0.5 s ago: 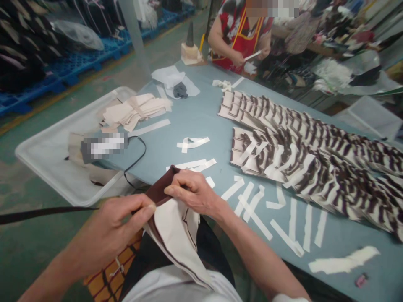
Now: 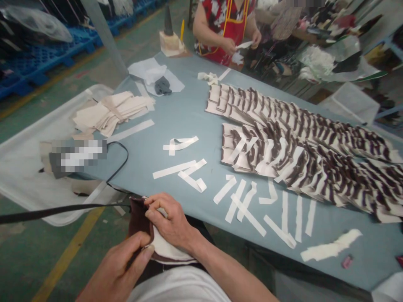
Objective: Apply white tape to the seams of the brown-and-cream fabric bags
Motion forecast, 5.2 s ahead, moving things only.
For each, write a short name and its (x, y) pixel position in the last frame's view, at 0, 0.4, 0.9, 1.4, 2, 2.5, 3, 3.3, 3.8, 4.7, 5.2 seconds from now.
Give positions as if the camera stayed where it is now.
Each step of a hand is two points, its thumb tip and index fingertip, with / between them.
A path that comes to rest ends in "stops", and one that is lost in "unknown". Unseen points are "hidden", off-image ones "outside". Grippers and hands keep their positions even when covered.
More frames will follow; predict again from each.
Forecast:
brown-and-cream fabric bag: (161, 235) (168, 220) (172, 211) (187, 211) (186, 210) (183, 209) (156, 221) (163, 222) (165, 231) (166, 245) (164, 235)
white tape strip: (193, 181) (193, 181) (197, 181) (202, 181) (221, 190) (190, 172) (158, 193) (161, 189) (149, 204) (155, 221) (151, 199)
left hand: (151, 241)/(143, 260) (158, 224)/(153, 242) (166, 211)/(162, 227) (185, 186)/(189, 175) unknown
right hand: (145, 212)/(148, 218) (200, 189)/(207, 183) (204, 183)/(207, 182) (215, 184)/(209, 187) (228, 187)/(221, 186) (191, 179)/(186, 190) (162, 195)/(166, 212) (176, 195)/(163, 202) (175, 205)/(168, 209) (160, 202)/(167, 208) (181, 166)/(189, 182)

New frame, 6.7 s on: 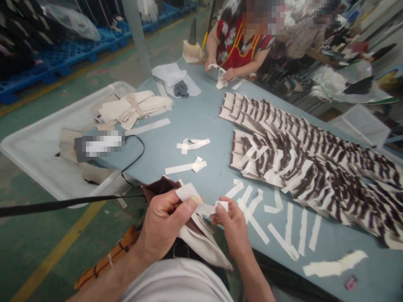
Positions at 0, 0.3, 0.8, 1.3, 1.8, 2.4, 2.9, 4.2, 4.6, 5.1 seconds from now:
brown-and-cream fabric bag: (195, 235) (195, 248) (200, 255) (202, 253) (197, 245) (176, 245) (177, 240) (178, 228) (179, 225) (177, 219)
white tape strip: (200, 203) (194, 207) (194, 212) (196, 206) (193, 206) (192, 220) (192, 219) (189, 214) (188, 209) (187, 206)
left hand: (200, 201)/(202, 209) (200, 208)/(204, 224) (199, 216)/(183, 239) (200, 213)/(193, 231) (194, 210)/(199, 217) (158, 205)/(161, 234) (168, 237)/(165, 250) (174, 205)/(187, 210) (174, 206)/(185, 210) (172, 201)/(178, 211)
right hand: (217, 200)/(219, 199) (228, 193)/(220, 193) (192, 202)/(194, 215) (196, 205)/(187, 201) (190, 208)/(189, 209) (191, 210)/(191, 218) (191, 209)/(191, 221) (184, 207)/(188, 202) (182, 204)/(185, 206) (182, 202)/(188, 208)

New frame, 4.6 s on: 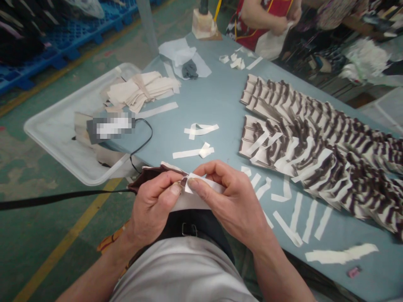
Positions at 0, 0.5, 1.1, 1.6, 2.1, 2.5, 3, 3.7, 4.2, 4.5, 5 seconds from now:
brown-and-cream fabric bag: (186, 200) (184, 194) (181, 191) (182, 194) (179, 201) (178, 202) (171, 185) (183, 210) (185, 227) (184, 226) (198, 221)
white tape strip: (195, 184) (194, 181) (192, 176) (193, 181) (190, 187) (189, 188) (188, 191) (187, 201) (192, 240) (187, 236) (191, 233)
left hand: (181, 182)/(192, 187) (179, 177)/(185, 188) (176, 175)/(183, 182) (175, 178)/(183, 185) (178, 187)/(179, 191) (176, 187)/(181, 191) (180, 191)/(184, 194) (169, 178)/(174, 186) (179, 197)/(178, 201) (166, 195)/(172, 197) (175, 193)/(181, 204)
right hand: (189, 178)/(192, 182) (189, 176)/(195, 183) (187, 174)/(193, 180) (187, 177)/(193, 184) (184, 184)/(190, 189) (181, 185)/(188, 192) (186, 179)/(191, 190) (193, 159)/(194, 171) (158, 220)/(190, 192) (167, 208)/(193, 199) (176, 212)/(191, 200)

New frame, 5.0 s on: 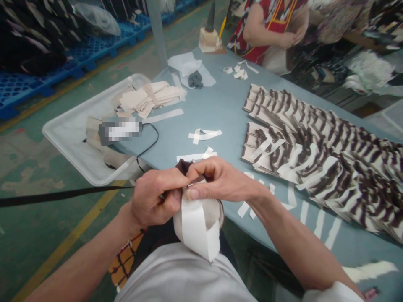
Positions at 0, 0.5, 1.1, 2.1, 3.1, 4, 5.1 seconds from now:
brown-and-cream fabric bag: (200, 214) (201, 211) (187, 201) (188, 201) (190, 180) (209, 192) (198, 197)
white tape strip: (194, 225) (192, 226) (190, 231) (201, 232) (163, 217) (171, 209) (165, 199)
left hand: (179, 189)/(186, 198) (180, 186)/(186, 184) (184, 192)/(177, 204) (199, 181)/(164, 202) (153, 152)/(160, 171) (206, 165)/(209, 170) (196, 153)/(196, 167)
right hand: (182, 200)/(195, 195) (190, 191)/(203, 199) (193, 192)/(194, 202) (200, 179)/(199, 195) (215, 156)/(217, 163) (215, 166)/(225, 173) (203, 160)/(207, 168)

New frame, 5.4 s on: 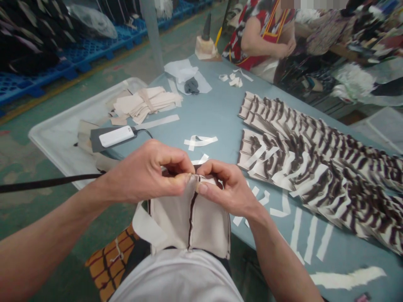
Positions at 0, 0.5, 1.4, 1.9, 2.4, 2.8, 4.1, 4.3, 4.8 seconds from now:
brown-and-cream fabric bag: (189, 216) (184, 212) (171, 209) (168, 211) (167, 212) (167, 212) (161, 216) (161, 216) (148, 199)
white tape strip: (147, 228) (141, 231) (138, 234) (136, 238) (135, 239) (135, 234) (135, 243) (135, 240) (132, 236)
left hand: (185, 178)/(185, 187) (183, 176)/(183, 185) (183, 179)/(182, 182) (181, 178)/(178, 182) (179, 176)/(177, 181) (177, 176)/(177, 181) (168, 172)/(154, 184) (161, 168)/(153, 184) (144, 175)/(138, 185)
right hand: (185, 189)/(201, 187) (190, 183)/(197, 185) (186, 179)/(189, 179) (188, 180)/(187, 182) (193, 177)/(186, 181) (188, 174)/(187, 179) (172, 175)/(178, 168) (161, 187)/(173, 182) (143, 195)/(149, 192)

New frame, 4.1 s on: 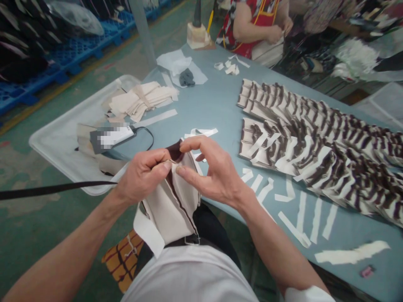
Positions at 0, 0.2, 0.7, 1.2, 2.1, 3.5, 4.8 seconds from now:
brown-and-cream fabric bag: (170, 206) (169, 206) (154, 193) (153, 184) (153, 161) (190, 161) (180, 185)
white tape strip: (147, 232) (147, 230) (143, 228) (142, 222) (147, 210) (181, 202) hidden
white tape strip: (207, 152) (207, 152) (207, 152) (207, 152) (207, 153) (218, 153) (225, 206)
left hand: (172, 163)/(159, 176) (164, 160)/(159, 176) (149, 170)/(143, 180) unknown
right hand: (176, 165)/(181, 158) (166, 179)/(178, 173) (150, 189)/(155, 186) (160, 183)/(166, 180) (209, 148)/(211, 149) (228, 145)/(223, 156) (255, 172)/(243, 183)

